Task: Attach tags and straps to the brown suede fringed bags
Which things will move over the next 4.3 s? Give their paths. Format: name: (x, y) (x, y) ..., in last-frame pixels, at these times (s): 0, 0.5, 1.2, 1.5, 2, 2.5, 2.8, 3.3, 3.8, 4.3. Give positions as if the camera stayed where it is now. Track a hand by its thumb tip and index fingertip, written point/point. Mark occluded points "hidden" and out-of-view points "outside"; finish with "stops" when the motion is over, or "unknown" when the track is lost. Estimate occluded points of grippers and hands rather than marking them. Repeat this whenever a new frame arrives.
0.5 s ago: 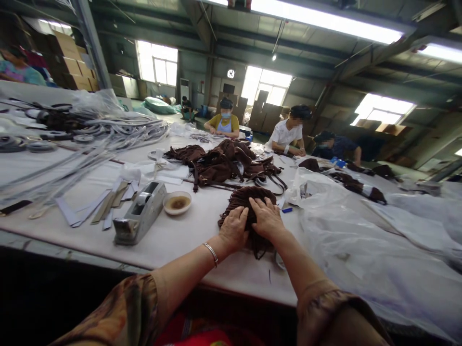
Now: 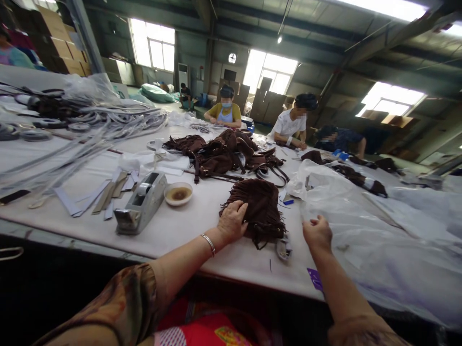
left hand: (246, 224)/(248, 204) (252, 223)/(251, 224) (249, 223)/(249, 223) (258, 228)/(256, 241) (257, 234)/(254, 239) (255, 242)/(251, 247) (256, 239)/(259, 248) (258, 240)/(263, 245) (260, 244)/(267, 246) (256, 233)/(262, 241)
right hand: (306, 219)/(316, 213) (262, 238)/(259, 228) (257, 228)/(256, 226) (256, 250)/(248, 241) (258, 234)/(257, 216) (268, 226)/(266, 215) (269, 245)/(269, 236) (250, 249)/(250, 254) (256, 246)/(254, 255) (248, 250)/(249, 259)

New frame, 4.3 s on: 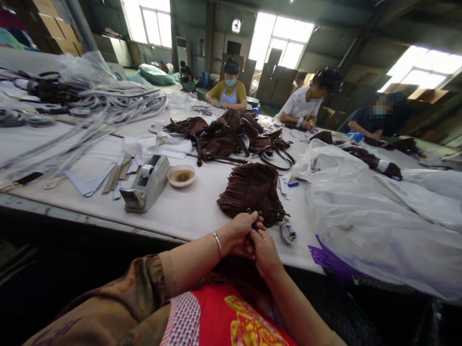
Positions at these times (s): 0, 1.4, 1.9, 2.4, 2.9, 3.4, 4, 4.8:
brown suede fringed bag: (252, 192) (266, 193) (267, 192) (263, 192) (256, 194) (249, 197) (252, 195) (251, 181)
white wrapping paper piece: hidden hidden hidden hidden (333, 272) (252, 265) (290, 262) (290, 252)
left hand: (257, 212)/(263, 220) (256, 215)/(262, 224) (256, 216)/(262, 224) (257, 216)/(263, 224) (252, 221)/(251, 226) (251, 261)/(253, 245) (224, 209)/(224, 198) (232, 194)/(233, 191)

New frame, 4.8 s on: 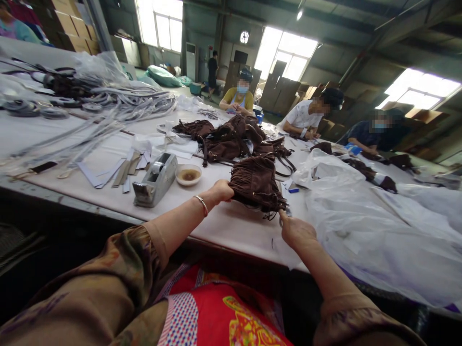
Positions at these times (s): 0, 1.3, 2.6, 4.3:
brown suede fringed bag: (256, 184) (250, 192) stops
white wrapping paper piece: (289, 254) (251, 233) (254, 225) (248, 219)
left hand: (237, 195)/(238, 192) (245, 229)/(243, 229) (252, 233)/(255, 232) (248, 217)/(250, 224)
right hand: (286, 224)/(279, 212) (258, 226)/(258, 227) (247, 215)/(250, 218) (252, 227)/(247, 215)

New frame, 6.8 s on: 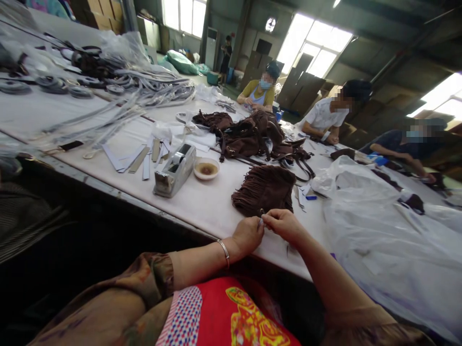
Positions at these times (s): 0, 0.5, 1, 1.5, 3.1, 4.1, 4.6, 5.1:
brown suede fringed bag: (264, 190) (265, 191) (265, 192) (265, 191) (267, 194) (250, 194) (239, 194) (250, 193)
left hand: (262, 223)/(263, 228) (262, 226)/(258, 209) (262, 223)/(263, 228) (262, 225)/(262, 226) (267, 215)/(262, 223) unknown
right hand: (261, 216)/(266, 227) (262, 219)/(268, 228) (267, 224)/(264, 226) (268, 225)/(261, 221) (271, 223)/(268, 229) (187, 184)/(190, 186) (148, 171)/(155, 174) (148, 194)/(150, 197)

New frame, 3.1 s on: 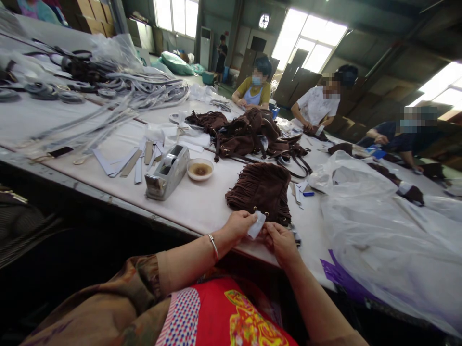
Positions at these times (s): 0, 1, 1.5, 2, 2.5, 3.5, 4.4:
brown suede fringed bag: (261, 192) (242, 193) (229, 194) (242, 192) (252, 190) (259, 193) (260, 193)
white wrapping paper piece: (256, 225) hidden hidden hidden (227, 231) (252, 227) (253, 229)
right hand: (265, 221)/(262, 228) (175, 186)/(181, 188) (137, 174)/(144, 177) (138, 197)/(140, 200) (241, 219)/(243, 227) (254, 232)/(255, 236) (257, 233)/(255, 235)

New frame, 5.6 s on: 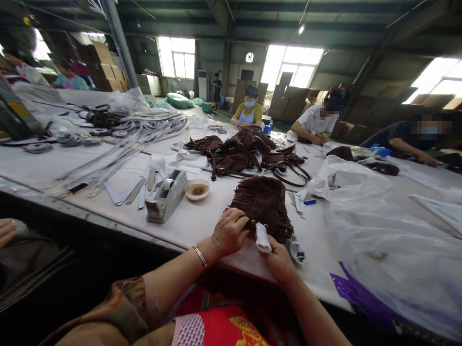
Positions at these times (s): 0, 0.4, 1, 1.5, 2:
brown suede fringed bag: (260, 205) (268, 191) (269, 181) (268, 184) (269, 188)
white wrapping paper piece: (263, 237) (291, 181) stops
left hand: (250, 230)/(252, 224) (265, 198)/(264, 198) (267, 184)/(271, 183) (263, 191)/(265, 187) (254, 194)/(253, 192)
right hand: (256, 245)/(254, 237) (272, 217)/(268, 209) (260, 198)/(261, 189) unknown

